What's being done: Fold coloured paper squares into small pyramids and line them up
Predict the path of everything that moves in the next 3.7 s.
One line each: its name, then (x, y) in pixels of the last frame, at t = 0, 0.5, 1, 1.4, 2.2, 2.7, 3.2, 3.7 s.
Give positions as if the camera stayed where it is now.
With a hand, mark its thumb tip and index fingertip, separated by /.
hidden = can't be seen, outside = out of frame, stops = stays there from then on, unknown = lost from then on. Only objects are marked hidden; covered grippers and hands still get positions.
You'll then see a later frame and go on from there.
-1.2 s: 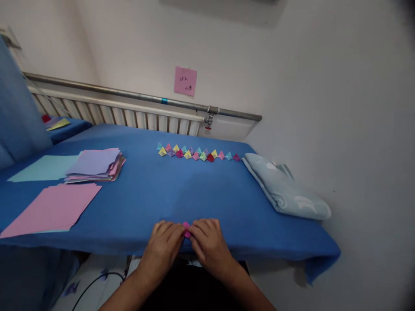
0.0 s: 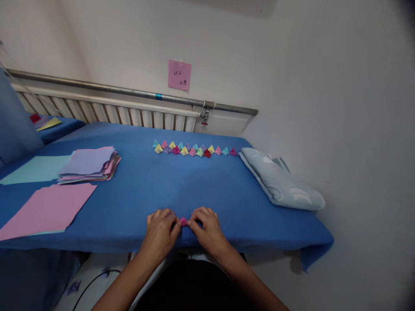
left hand: (179, 219)/(178, 226) (179, 218)/(175, 225) (179, 217)/(176, 224) (179, 217)/(174, 223) (179, 237)/(190, 225) (174, 240)/(185, 226) (175, 241)/(181, 227) (172, 241)/(182, 224)
right hand: (188, 219)/(190, 225) (191, 218)/(192, 224) (190, 217)/(191, 223) (190, 218)/(190, 221) (194, 231)/(186, 221) (190, 238)/(187, 222) (185, 243)/(182, 223) (196, 242)/(183, 221)

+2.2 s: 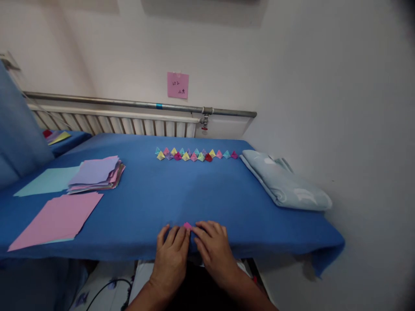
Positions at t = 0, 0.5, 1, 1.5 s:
left hand: (182, 243)/(193, 230) (177, 246)/(188, 231) (178, 246)/(184, 232) (175, 246)/(185, 229)
right hand: (197, 236)/(188, 226) (193, 243)/(190, 227) (188, 248)/(184, 228) (199, 248)/(185, 226)

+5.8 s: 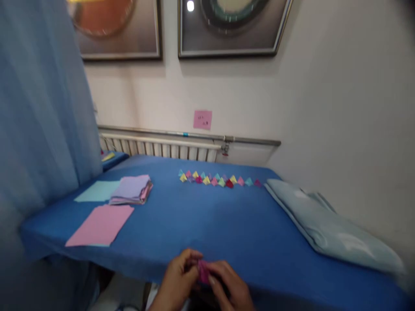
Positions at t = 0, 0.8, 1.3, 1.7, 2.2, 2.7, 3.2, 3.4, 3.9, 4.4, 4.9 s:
magenta folded paper: (203, 273) (203, 276) (203, 275) (203, 274) (200, 272) (203, 282) (202, 273) (202, 272) (203, 262) (200, 263) (198, 265)
left hand: (202, 259)/(202, 255) (201, 265)/(200, 259) (203, 267)/(202, 260) (203, 266)/(203, 258) (204, 273)/(206, 268) (200, 264)/(202, 274) (199, 261)/(200, 268) (199, 260)/(200, 267) (195, 253)/(195, 257) (201, 262)/(196, 259) (193, 257)/(196, 257)

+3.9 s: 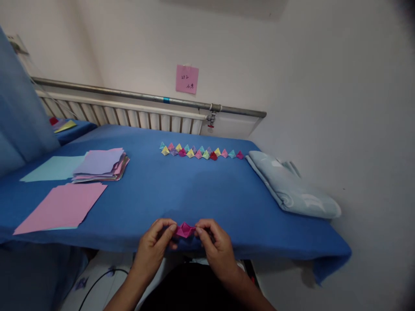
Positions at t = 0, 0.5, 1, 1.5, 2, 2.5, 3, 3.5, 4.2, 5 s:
left hand: (177, 224)/(177, 227) (183, 231)/(179, 228) (175, 227)/(178, 227) (177, 225)/(178, 229) (181, 225)/(180, 228) (180, 221)/(179, 224) (175, 218)/(177, 216) (177, 235)/(181, 234) (179, 235)/(183, 234) (177, 220)/(180, 222)
right hand: (199, 227)/(196, 230) (195, 236)/(189, 236) (193, 241)/(187, 243) (191, 247)/(179, 241) (192, 240)/(182, 238) (192, 243)/(183, 246) (190, 234)/(186, 237) (190, 235)/(186, 236) (189, 233)/(188, 238) (188, 222)/(183, 223)

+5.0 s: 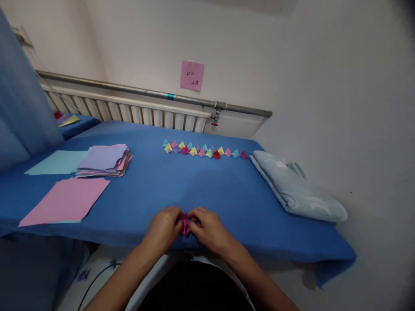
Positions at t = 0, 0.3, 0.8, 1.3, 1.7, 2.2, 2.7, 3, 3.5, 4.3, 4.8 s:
magenta folded paper: (185, 225) (186, 224) (186, 224) (187, 225) (188, 224) (190, 225) (193, 228) (194, 227) (191, 229) stops
left hand: (180, 219)/(183, 221) (180, 218)/(181, 223) (180, 218)/(182, 222) (182, 220)/(191, 223) (184, 220)/(187, 224) (186, 220)/(186, 221) (188, 224)/(192, 224) (189, 224)/(193, 227) (170, 221)/(182, 215) (180, 229)/(186, 226) (174, 227)/(183, 220)
right hand: (191, 221)/(186, 222) (191, 217)/(189, 222) (191, 215)/(191, 221) (207, 221)/(204, 222) (207, 221)/(204, 221) (199, 229)/(190, 223) (203, 229)/(196, 226) (200, 230)/(195, 231) (203, 234)/(193, 223) (190, 228)/(187, 226) (205, 230)/(201, 223)

